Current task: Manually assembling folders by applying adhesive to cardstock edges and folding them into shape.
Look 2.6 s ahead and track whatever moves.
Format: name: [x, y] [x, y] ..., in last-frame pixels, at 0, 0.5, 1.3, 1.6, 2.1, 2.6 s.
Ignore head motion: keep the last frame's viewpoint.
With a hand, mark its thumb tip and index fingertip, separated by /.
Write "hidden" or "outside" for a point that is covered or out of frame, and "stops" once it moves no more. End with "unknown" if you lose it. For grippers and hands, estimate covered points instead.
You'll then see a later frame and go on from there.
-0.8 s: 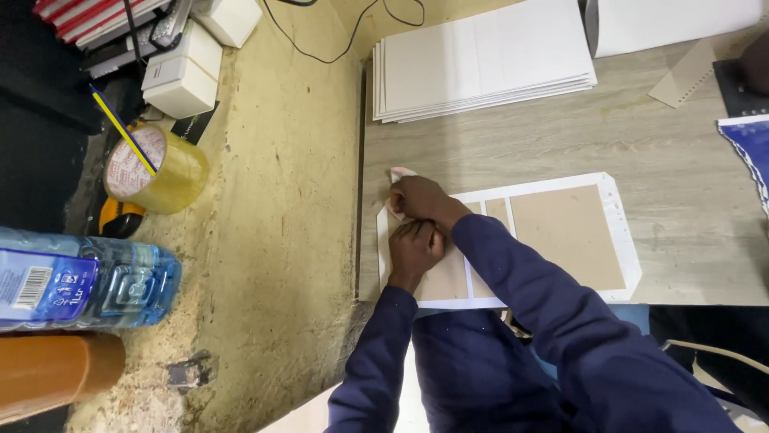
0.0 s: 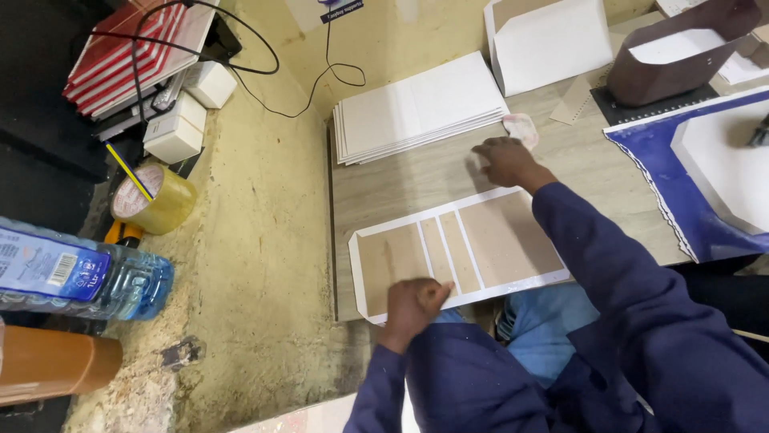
brown cardstock folder with white edges: [459, 253] [452, 266] [459, 272] [466, 248] [484, 216] [453, 241]
left hand: [451, 286]/[438, 302] [397, 321]/[393, 325] [435, 281]/[394, 258] [456, 317]/[426, 293] [412, 295]/[411, 299] [364, 224]/[359, 222]
right hand: [486, 173]/[473, 152] [457, 225]/[455, 213] [413, 256]/[416, 248] [442, 210]/[447, 209] [507, 131]/[512, 127] [508, 180]/[512, 177]

